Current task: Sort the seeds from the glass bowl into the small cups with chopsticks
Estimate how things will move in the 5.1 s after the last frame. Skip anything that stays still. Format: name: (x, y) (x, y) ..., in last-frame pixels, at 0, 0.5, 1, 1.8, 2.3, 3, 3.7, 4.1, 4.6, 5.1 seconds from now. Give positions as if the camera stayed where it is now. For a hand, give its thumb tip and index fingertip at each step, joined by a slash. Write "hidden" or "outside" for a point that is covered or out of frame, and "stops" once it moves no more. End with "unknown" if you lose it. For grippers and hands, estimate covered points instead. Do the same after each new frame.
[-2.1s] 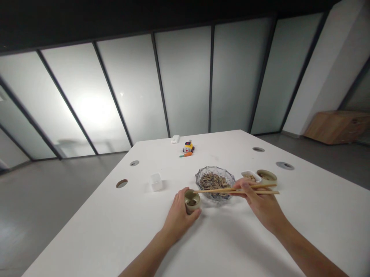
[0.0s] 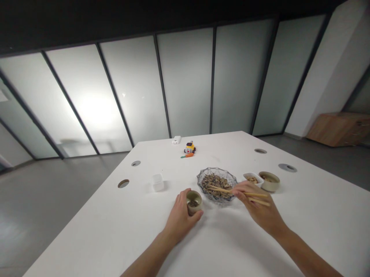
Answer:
right hand: (234, 190)/(232, 194) (232, 192)/(229, 195) (233, 192)/(229, 195) (244, 182)/(235, 188) (230, 195)/(227, 199) (232, 192)/(227, 194) (231, 191)/(227, 193) (230, 191)/(227, 194) (239, 182)/(235, 187) (242, 180)/(240, 183)

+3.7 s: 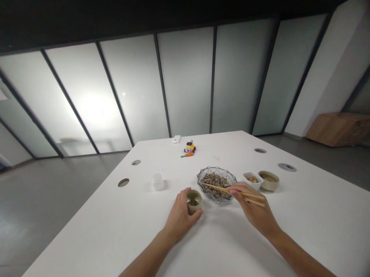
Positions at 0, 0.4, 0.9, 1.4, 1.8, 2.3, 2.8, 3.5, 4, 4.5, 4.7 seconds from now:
pair of wooden chopsticks: (234, 192) (233, 194) (239, 189) (236, 188) (235, 191) (244, 185) (233, 193) (236, 190) (241, 183) stops
right hand: (231, 190)/(227, 192) (230, 190)/(226, 193) (239, 181)/(235, 186) (242, 179)/(240, 182) (240, 182)/(235, 187) (243, 181)/(238, 184) (228, 193)/(224, 194) (234, 188)/(229, 190) (246, 175)/(246, 180) (246, 175)/(245, 180) (245, 176)/(243, 180)

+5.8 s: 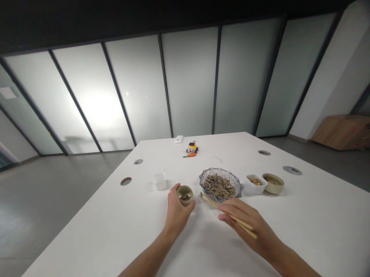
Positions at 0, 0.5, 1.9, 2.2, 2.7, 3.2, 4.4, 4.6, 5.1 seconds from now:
small green ceramic cup: (185, 195) (187, 197) (189, 199) stops
pair of wooden chopsticks: (227, 213) (227, 210) (239, 194) (237, 195) (236, 195) (243, 189) (238, 196) stops
left hand: (191, 201)/(179, 185) (191, 204)/(181, 186) (194, 206)/(185, 187) (194, 207)/(185, 188) stops
right hand: (222, 215)/(216, 214) (225, 210)/(221, 214) (237, 191)/(232, 193) (236, 192)/(231, 195) (236, 191)/(230, 193) (249, 181)/(241, 186) (236, 192)/(231, 196) stops

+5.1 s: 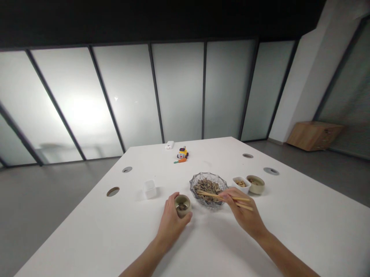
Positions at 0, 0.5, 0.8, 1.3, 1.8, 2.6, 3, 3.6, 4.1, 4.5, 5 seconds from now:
pair of wooden chopsticks: (225, 199) (229, 189) (225, 189) (221, 191) (224, 195) (223, 194) (225, 193) (225, 199) (225, 200) (222, 198) (226, 194)
right hand: (223, 193)/(219, 197) (236, 181)/(232, 187) (235, 181)/(235, 184) (235, 182)/(236, 184) (232, 186)/(228, 191) (232, 184)/(231, 188) (234, 182)/(237, 184) (237, 185)/(236, 189) (226, 194)/(220, 199) (219, 196)/(217, 197) (225, 190)/(222, 192)

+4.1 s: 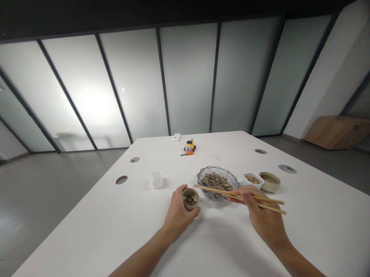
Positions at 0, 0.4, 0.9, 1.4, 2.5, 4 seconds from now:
pair of wooden chopsticks: (238, 197) (234, 194) (238, 190) (235, 188) (235, 193) (235, 193)
right hand: (240, 191)/(232, 194) (231, 191)/(227, 192) (238, 186)/(234, 188) (245, 179)/(243, 182) (232, 190)/(229, 192) (233, 190)/(228, 191)

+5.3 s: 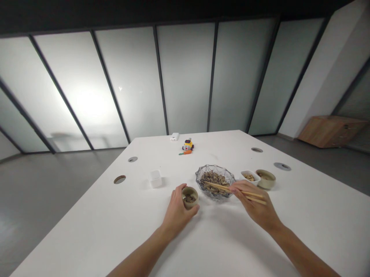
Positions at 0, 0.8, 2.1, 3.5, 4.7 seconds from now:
pair of wooden chopsticks: (235, 192) (236, 184) (239, 190) (236, 189) (236, 189)
right hand: (232, 188)/(229, 191) (245, 175)/(242, 181) (238, 183)/(233, 187) (245, 179)/(238, 185) (244, 181)/(237, 187)

